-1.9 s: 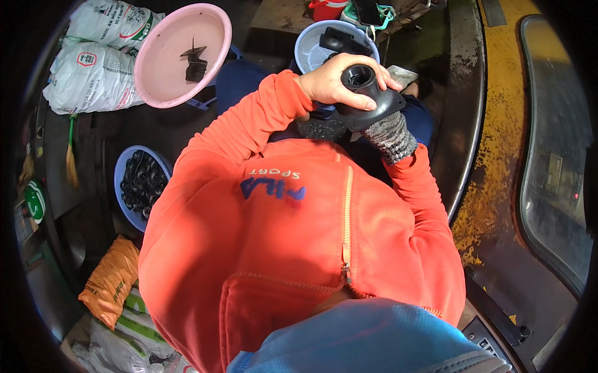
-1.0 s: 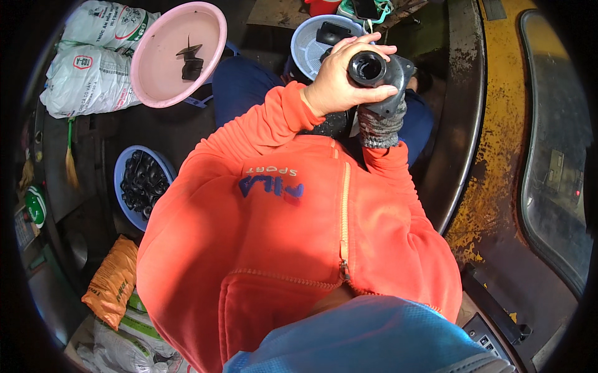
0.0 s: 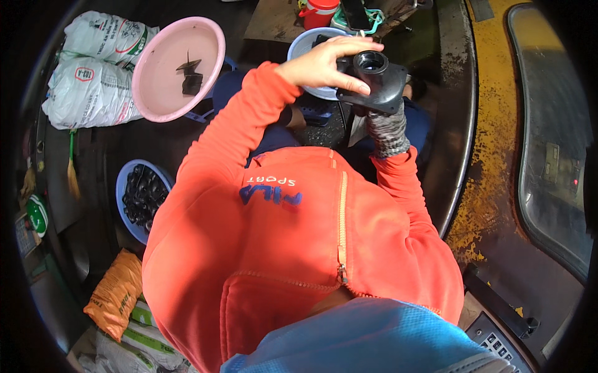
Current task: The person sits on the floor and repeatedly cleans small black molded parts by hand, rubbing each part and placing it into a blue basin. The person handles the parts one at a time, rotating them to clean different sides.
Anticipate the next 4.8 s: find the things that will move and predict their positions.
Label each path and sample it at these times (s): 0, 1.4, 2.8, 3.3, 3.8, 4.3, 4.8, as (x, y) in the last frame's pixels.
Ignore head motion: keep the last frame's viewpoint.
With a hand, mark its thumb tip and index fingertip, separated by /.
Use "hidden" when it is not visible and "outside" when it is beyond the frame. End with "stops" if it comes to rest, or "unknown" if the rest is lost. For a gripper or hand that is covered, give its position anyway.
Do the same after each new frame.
black plastic horn with square flange: (374, 80) (374, 88) (355, 72) (329, 77) (328, 71) (334, 51) (344, 60)
green-handled trimming knife: hidden hidden (361, 130) (354, 70) (351, 78) (364, 110) (378, 149)
left hand: (362, 88)/(380, 50) (382, 106)/(392, 67) (334, 63)/(343, 41) (318, 53)/(347, 59) (313, 57)/(343, 53) (319, 59)/(336, 21) (331, 74)/(332, 16)
right hand: (351, 92)/(358, 67) (352, 88)/(358, 71) (379, 79)/(365, 68) (367, 86)/(361, 66) (359, 95)/(348, 78) (352, 95)/(348, 71) (367, 78)/(353, 80)

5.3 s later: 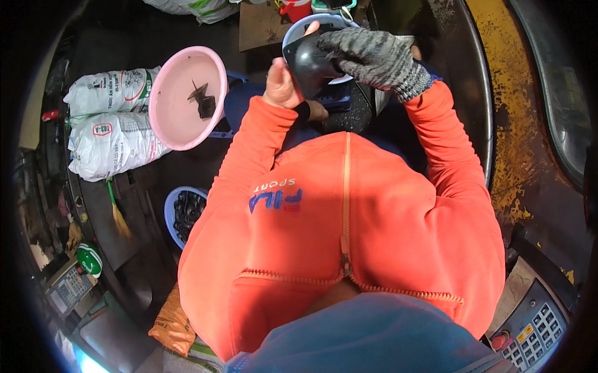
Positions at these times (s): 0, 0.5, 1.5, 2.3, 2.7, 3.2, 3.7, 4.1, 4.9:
black plastic horn with square flange: (312, 62) (309, 60) (303, 45) (206, 76) (222, 207) (192, 230) hidden hidden hidden
black plastic horn with square flange: hidden hidden hidden (337, 57) (337, 57) (337, 57) (335, 57) (326, 38) (350, 61)
green-handled trimming knife: (362, 83) (338, 54) hidden (354, 45) (365, 50) (370, 42) (376, 31) hidden hidden
left hand: (277, 57)/(314, 23) (297, 56)/(314, 26) (312, 63)/(289, 2) (203, 73)/(192, 56) (217, 205)/(219, 209) (184, 137)/(181, 143) (339, 59)/(324, 49) (337, 45)/(318, 27) (333, 74)/(348, 27)
right hand: (338, 59)/(325, 39) (353, 64)/(341, 48) (340, 84)/(328, 59) (355, 46)/(356, 40) (365, 60)/(362, 52) (374, 61)/(362, 56) (376, 38)/(374, 40) (352, 64)/(353, 49) (323, 68)/(327, 33)

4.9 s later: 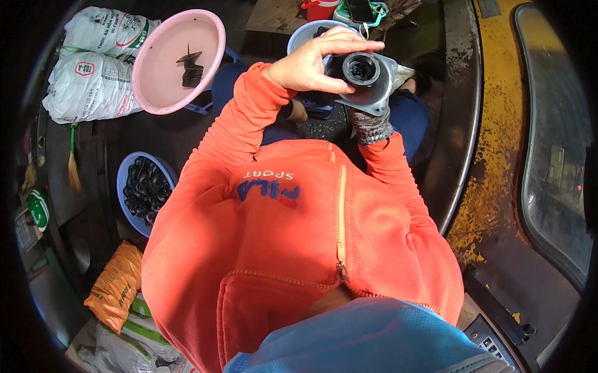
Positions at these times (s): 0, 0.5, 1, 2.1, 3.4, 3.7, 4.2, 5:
black plastic horn with square flange: (366, 80) (374, 78) (359, 90) (372, 81) (367, 90) (359, 95) (343, 109) (367, 97)
left hand: (343, 86)/(378, 48) (382, 90)/(373, 56) (366, 102)/(372, 78) (382, 91)/(372, 57) (374, 106)/(375, 74) (371, 109)/(375, 82) (331, 129)/(363, 120) (373, 109)/(378, 82)
right hand: (333, 76)/(350, 45) (346, 77)/(352, 54) (338, 107)/(338, 77) (344, 84)/(351, 64) (336, 95)/(345, 65) (339, 108)/(337, 75) (334, 101)/(332, 85) (338, 95)/(347, 68)

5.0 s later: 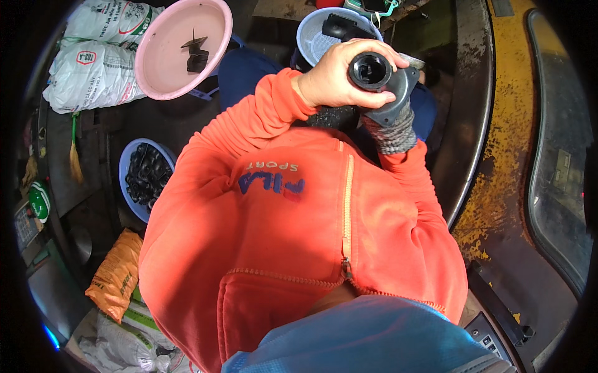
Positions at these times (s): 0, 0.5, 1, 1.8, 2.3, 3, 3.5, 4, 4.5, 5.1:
black plastic horn with square flange: (382, 86) (361, 112) (384, 81) (393, 71) (387, 87) (314, 15) (369, 54) (326, 65) (326, 63) (330, 51)
green-handled trimming knife: hidden hidden hidden hidden hidden (367, 131) (364, 106) (361, 83) (358, 63) hidden
left hand: (388, 98)/(394, 71) (349, 131)/(378, 113) (392, 92)/(396, 65) (373, 72)/(399, 33) (397, 102)/(400, 70) (297, 0)/outside (360, 55)/(351, 9) (319, 32)/(350, 35) (317, 39)/(350, 30) (317, 46)/(327, 25)
right hand: (352, 82)/(361, 55) (354, 90)/(352, 70) (360, 77)/(367, 51) (351, 74)/(362, 50) (370, 83)/(373, 57) (386, 63)/(366, 62) (398, 58)/(393, 45) (382, 76)/(379, 59) (367, 78)/(361, 60) (361, 85)/(355, 61)

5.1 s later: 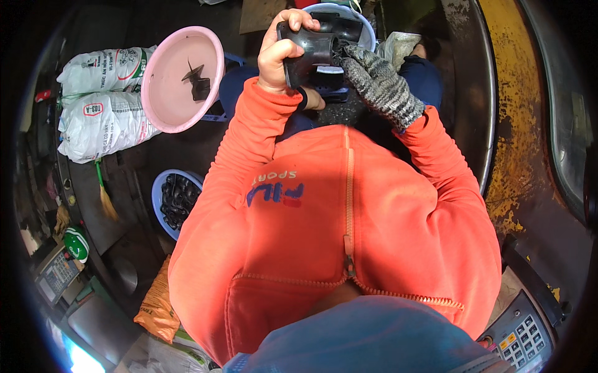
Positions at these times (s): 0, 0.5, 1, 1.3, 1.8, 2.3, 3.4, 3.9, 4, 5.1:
black plastic horn with square flange: (306, 52) (310, 44) (318, 49) (310, 48) (308, 52) (303, 45) (317, 52) (222, 40) (213, 47) hidden
green-handled trimming knife: hidden hidden hidden hidden (339, 43) (338, 51) hidden hidden hidden (349, 69)
left hand: (292, 51)/(294, 28) (303, 60)/(302, 38) (346, 98)/(283, 1) (285, 37)/(324, 24) (290, 44)/(317, 22) (286, 53)/(305, 11) (311, 74)/(321, 46) (209, 50)/(202, 24) (199, 58)/(192, 38) (353, 71)/(358, 73)
right hand: (349, 75)/(333, 54) (338, 93)/(327, 78) (340, 53)/(336, 25) (340, 56)/(330, 29) (350, 64)/(340, 42) (344, 76)/(333, 51) (339, 89)/(331, 84) (351, 42)/(351, 42) (350, 47)/(353, 43) (443, 67)/(443, 42)

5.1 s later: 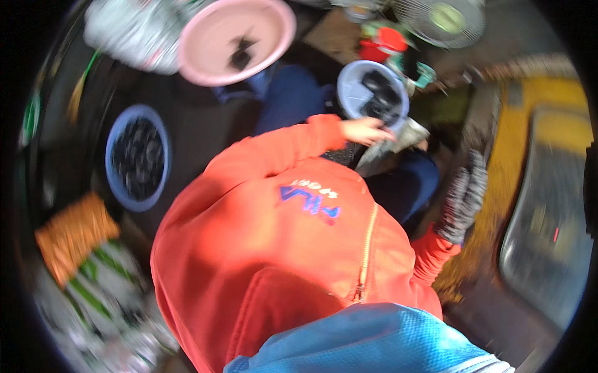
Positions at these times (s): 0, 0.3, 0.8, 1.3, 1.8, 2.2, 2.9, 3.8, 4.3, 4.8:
green-handled trimming knife: (385, 133) (346, 102) (358, 97) (328, 111) (324, 111) (329, 110) (404, 103) hidden hidden (361, 125)
yellow sliding machine door with window: (533, 228) (533, 228) (562, 241) (568, 152) (571, 169) (571, 169) (571, 169) (563, 135) (563, 139) (561, 172)
black molded part with sprue: hidden hidden hidden hidden hidden hidden (557, 292) (240, 42) (243, 33) (252, 42)
left hand: (388, 137)/(388, 140) (354, 113)/(341, 113) (365, 109)/(357, 109) (346, 97)/(334, 103) (341, 98)/(331, 103) (343, 100)/(332, 104) (412, 113)/(406, 117) (245, 45)/(242, 49) (262, 34)/(259, 39) (367, 136)/(362, 138)
right hand: (467, 175)/(475, 160) (486, 332)/(489, 332) (519, 294)/(521, 295) (550, 181)/(547, 172) (565, 251)/(566, 254) (547, 264)/(543, 266) (557, 282)/(554, 293) (553, 162)/(553, 169) (549, 176)/(544, 170) (530, 202)/(538, 212)

